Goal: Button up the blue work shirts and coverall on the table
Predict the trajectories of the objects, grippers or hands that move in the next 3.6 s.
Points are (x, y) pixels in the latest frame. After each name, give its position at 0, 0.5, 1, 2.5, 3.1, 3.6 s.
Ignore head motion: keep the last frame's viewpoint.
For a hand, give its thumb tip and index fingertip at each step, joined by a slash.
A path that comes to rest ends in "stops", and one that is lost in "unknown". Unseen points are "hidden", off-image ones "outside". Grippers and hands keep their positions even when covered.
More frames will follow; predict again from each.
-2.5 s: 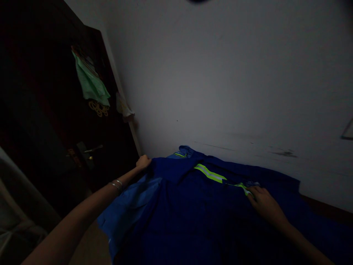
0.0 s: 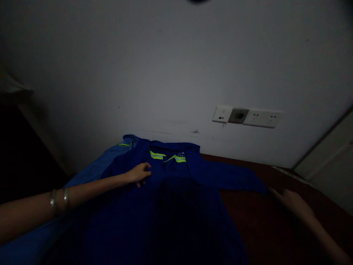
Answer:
dark blue work shirt with reflective stripes: (163, 202) (162, 203) (161, 203) (164, 202) (162, 196) (162, 187)
left hand: (152, 174)/(152, 170) (151, 178)/(153, 170) (148, 179)/(150, 169) (153, 180)/(152, 178) (128, 175)/(134, 173) (136, 134)/(139, 132)

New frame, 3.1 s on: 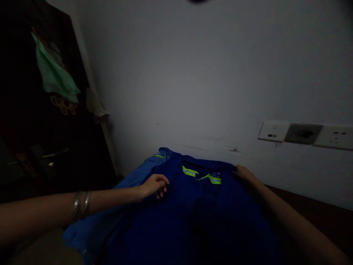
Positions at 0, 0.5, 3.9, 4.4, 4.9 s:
dark blue work shirt with reflective stripes: (193, 217) (195, 206) (149, 209) stops
left hand: (165, 185)/(169, 184) (174, 148)/(176, 146) unknown
right hand: (234, 171)/(236, 170) (226, 139)/(223, 138) (268, 243)/(262, 221) (273, 232)/(269, 220) (279, 232)/(273, 222)

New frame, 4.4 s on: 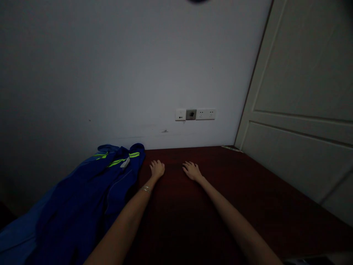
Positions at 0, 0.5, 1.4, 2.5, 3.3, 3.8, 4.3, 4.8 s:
dark blue work shirt with reflective stripes: (91, 202) (91, 202) (91, 202) (91, 202) (91, 202) (113, 184) (115, 185) (112, 179)
left hand: (163, 164)/(159, 163) (163, 164)/(159, 162) (163, 165)/(159, 162) (162, 166)/(160, 162) (130, 147)/(133, 146) (116, 154)/(116, 153) (116, 154)/(116, 154) (111, 142)/(112, 144)
right hand: (183, 168)/(183, 164) (186, 167)/(185, 165) (187, 168)/(185, 165) (187, 169)/(185, 166) (188, 172)/(185, 168) (175, 163)/(172, 161) unknown

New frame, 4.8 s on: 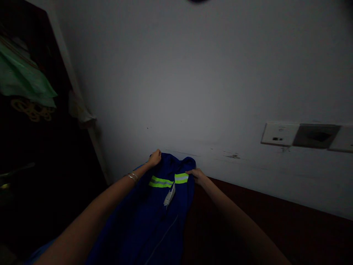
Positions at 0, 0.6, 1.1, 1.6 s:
left hand: (161, 153)/(161, 154) (145, 105)/(146, 107) outside/(146, 9) outside
right hand: (185, 172)/(186, 171) (187, 122)/(187, 120) outside outside

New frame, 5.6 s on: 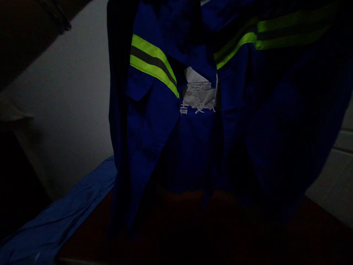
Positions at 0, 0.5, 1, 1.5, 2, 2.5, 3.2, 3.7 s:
dark blue work shirt with reflective stripes: hidden hidden (207, 153) (200, 156) (198, 160) (194, 164) (192, 161) (178, 166)

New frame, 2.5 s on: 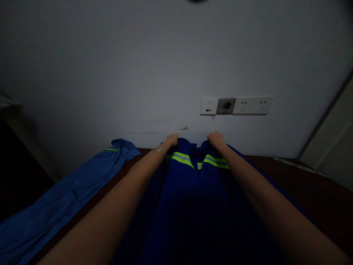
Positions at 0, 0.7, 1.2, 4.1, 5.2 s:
dark blue work shirt with reflective stripes: (196, 206) (194, 203) (186, 210) (182, 188) (182, 188)
light blue work shirt: (69, 193) (69, 193) (69, 193) outside (23, 226)
left hand: (177, 143)/(177, 140) (177, 142)/(177, 137) (147, 169)/(145, 169) (104, 156)/(101, 158) (101, 157)/(102, 156)
right hand: (211, 139)/(210, 139) (209, 145)/(208, 142) (189, 161)/(190, 160) (114, 201)/(111, 206) (128, 199)/(130, 203)

